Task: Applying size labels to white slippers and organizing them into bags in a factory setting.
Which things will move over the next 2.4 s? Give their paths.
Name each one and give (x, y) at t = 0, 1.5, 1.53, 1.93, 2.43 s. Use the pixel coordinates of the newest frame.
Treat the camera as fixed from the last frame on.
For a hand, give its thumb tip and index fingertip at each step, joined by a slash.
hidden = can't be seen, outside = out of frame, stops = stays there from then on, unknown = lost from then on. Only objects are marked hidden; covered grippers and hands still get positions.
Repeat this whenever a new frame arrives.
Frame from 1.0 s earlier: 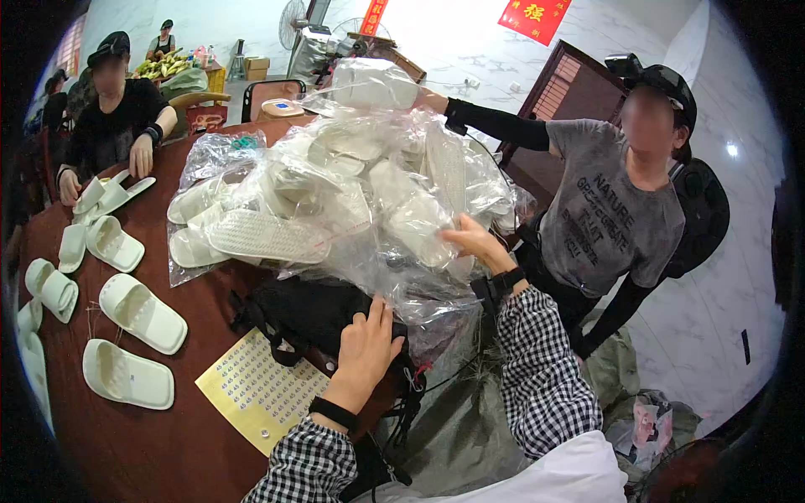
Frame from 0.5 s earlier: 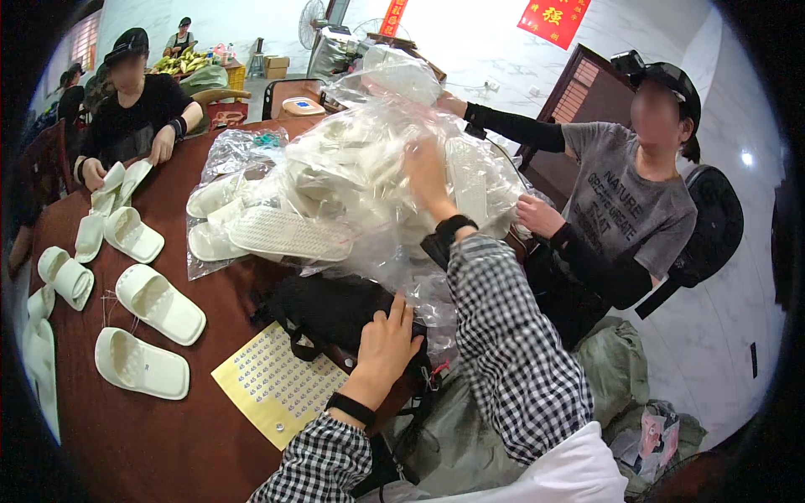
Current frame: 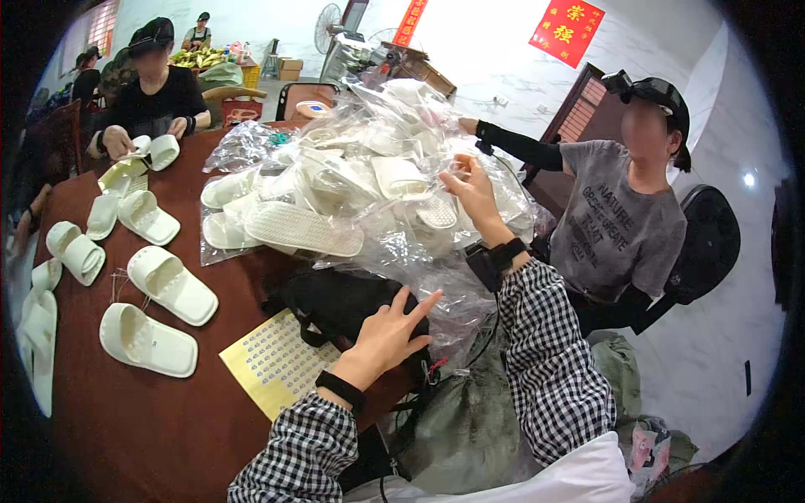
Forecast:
clear plastic bag of white slippers: (409, 184) (400, 150) (402, 149) (321, 122) (479, 198)
left hand: (424, 340)/(427, 297) (363, 392)/(367, 368) (365, 392)/(369, 369) (372, 395)/(374, 370) (473, 379)/(481, 347)
right hand: (435, 179)/(450, 161) (445, 87)/(454, 107) (448, 84)/(453, 107) outside (549, 161)/(544, 168)

